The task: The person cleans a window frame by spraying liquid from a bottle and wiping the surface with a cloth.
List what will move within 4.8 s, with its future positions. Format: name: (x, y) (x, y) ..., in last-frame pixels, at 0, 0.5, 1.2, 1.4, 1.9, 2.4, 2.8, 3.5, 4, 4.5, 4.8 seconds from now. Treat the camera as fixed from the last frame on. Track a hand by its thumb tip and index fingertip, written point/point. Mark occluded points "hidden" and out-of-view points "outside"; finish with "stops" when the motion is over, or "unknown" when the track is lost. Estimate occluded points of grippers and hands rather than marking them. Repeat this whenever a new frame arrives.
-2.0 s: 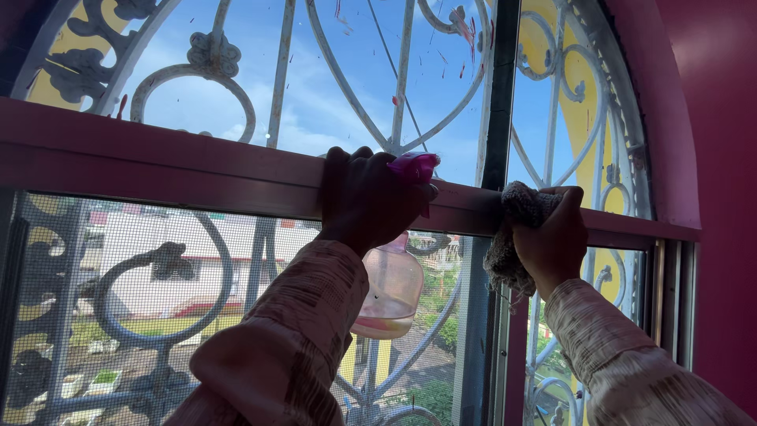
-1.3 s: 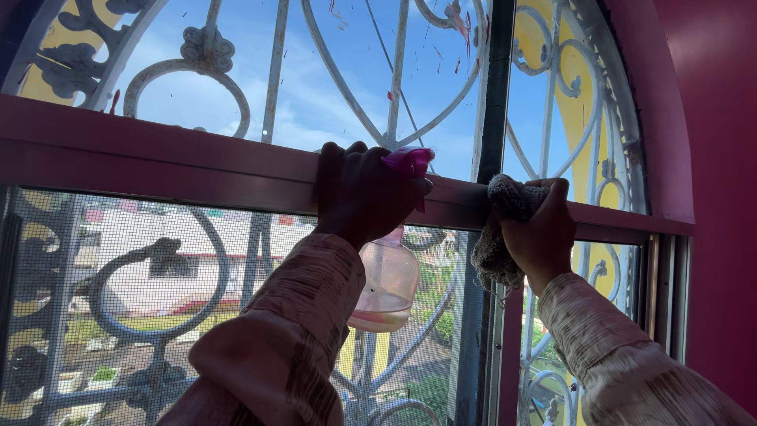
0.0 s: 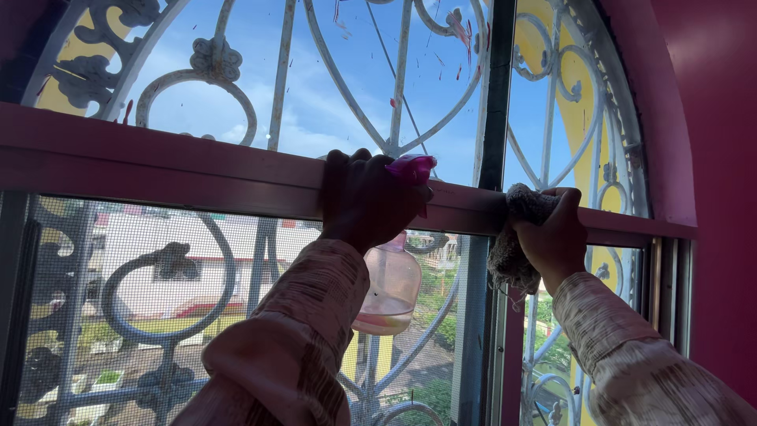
gray knitted cleaning cloth: (517, 235) (507, 233) (501, 233) (500, 233) (516, 232) (512, 233) (499, 233) (496, 239) (517, 230) (502, 228) (496, 224)
left hand: (426, 195)/(398, 197) (427, 197)/(398, 197) (426, 196)/(401, 197) (426, 197)/(402, 195) (425, 199)/(399, 200) (427, 197)/(421, 183) (428, 196)/(409, 190) (424, 204)/(398, 204) (426, 205)/(397, 205) (426, 200)/(417, 184) (423, 201)/(402, 195)
right hand: (513, 219)/(549, 199) (507, 220)/(541, 193) (494, 217)/(530, 192) (492, 217)/(529, 192) (509, 216)/(551, 195) (509, 210)/(538, 204) (492, 213)/(527, 204) (488, 223)/(510, 204) (517, 212)/(545, 192) (501, 210)/(533, 191) (490, 207)/(524, 187)

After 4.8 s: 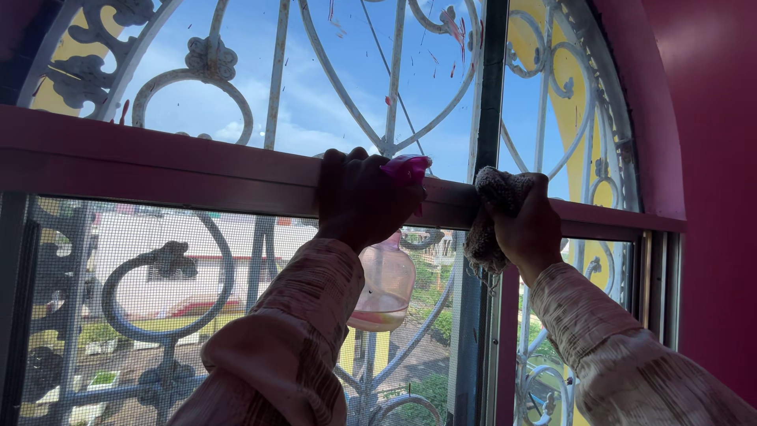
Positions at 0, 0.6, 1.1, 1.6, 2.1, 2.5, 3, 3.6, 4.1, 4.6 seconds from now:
gray knitted cleaning cloth: (492, 218) (481, 216) (477, 220) (497, 220) (488, 219) (482, 219) (477, 219) (490, 216) (484, 220) (481, 220)
left hand: (421, 195)/(399, 190) (421, 190)/(424, 167) (419, 193)/(422, 169) (420, 192)/(423, 168) (420, 193)/(425, 168) (419, 192)/(424, 167) (421, 191)/(426, 166) (419, 195)/(423, 174) (421, 192)/(425, 167) (420, 189)/(428, 166)
right hand: (487, 202)/(520, 181) (474, 204)/(504, 183) (469, 205)/(489, 184) (497, 205)/(518, 180) (484, 209)/(508, 185) (478, 210)/(501, 185) (470, 209)/(497, 185) (487, 204)/(512, 181) (478, 210)/(505, 187) (475, 208)/(500, 187)

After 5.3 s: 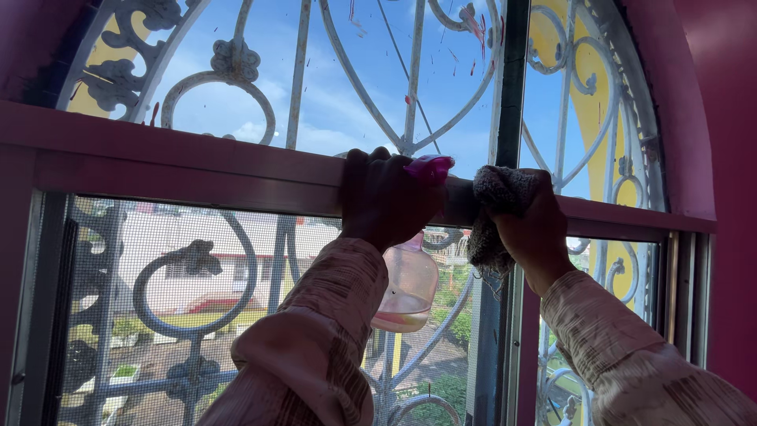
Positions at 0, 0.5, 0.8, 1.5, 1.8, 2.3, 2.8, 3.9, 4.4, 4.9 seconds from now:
pink spray bottle: (406, 254) (405, 256) (414, 260) (419, 261) (420, 262) (418, 262) (403, 245) (383, 257) stops
gray knitted cleaning cloth: (493, 217) (492, 220) (511, 219) (500, 223) (493, 224) (491, 227) (505, 222) (493, 226) (487, 229) (488, 232)
left hand: (435, 189)/(446, 163) (442, 199)/(448, 168) (455, 199)/(443, 186) (460, 202)/(449, 193) (468, 199)/(459, 179) (470, 205)/(450, 202) (450, 177)/(450, 157) (436, 182)/(432, 188) (438, 184)/(430, 195) (434, 191)/(425, 202)
right hand: (487, 207)/(511, 182) (485, 213)/(505, 186) (509, 208)/(532, 191) (490, 214)/(523, 192) (482, 216)/(514, 188) (475, 222)/(503, 188) (498, 211)/(520, 193) (486, 212)/(515, 199) (479, 218)/(509, 201) (477, 224)/(497, 199)

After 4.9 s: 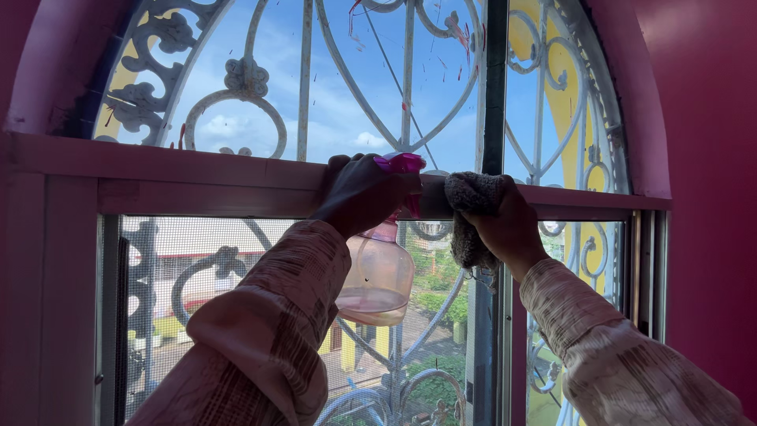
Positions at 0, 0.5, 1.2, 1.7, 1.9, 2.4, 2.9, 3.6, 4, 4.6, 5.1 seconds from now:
pink spray bottle: (377, 247) (383, 251) (386, 249) (384, 250) (384, 251) (386, 253) (387, 254) (393, 256) (390, 256) (394, 260) (399, 262)
gray knitted cleaning cloth: (472, 218) (495, 208) (474, 209) (471, 210) (486, 203) (487, 206) (479, 204) (467, 207) (465, 207) (478, 207) (472, 207)
left hand: (421, 182)/(414, 193) (420, 199)/(415, 200) (420, 201)/(421, 196) (425, 191)/(417, 193) (426, 186)/(422, 189) (431, 190)/(416, 197) (432, 192)/(423, 193) (424, 190)/(427, 192) (421, 189)/(422, 193) (441, 198)/(430, 200) (446, 194)/(420, 205)
right hand: (462, 210)/(480, 187) (486, 196)/(517, 180) (464, 201)/(491, 182) (459, 205)/(477, 181) (479, 190)/(506, 175) (484, 195)/(510, 177) (474, 202)/(503, 177) (461, 206)/(486, 178) (461, 205)/(482, 178) (475, 197)/(497, 178) (466, 205)/(491, 179)

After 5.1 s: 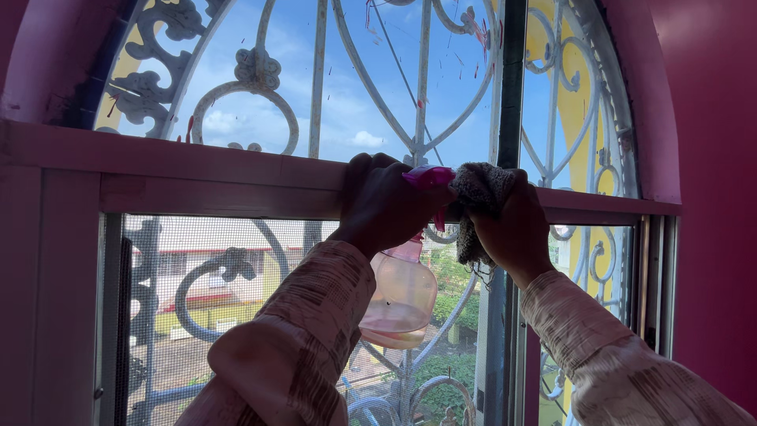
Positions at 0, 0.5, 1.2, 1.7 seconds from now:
pink spray bottle: (401, 265) (391, 265) (375, 256) (380, 266)
left hand: (453, 196)/(424, 206) (441, 197)/(433, 193) (420, 198)/(424, 187) (432, 198)/(408, 203)
right hand: (470, 207)/(497, 180) (458, 216)/(485, 174) (468, 210)/(489, 182) (473, 212)/(508, 193)

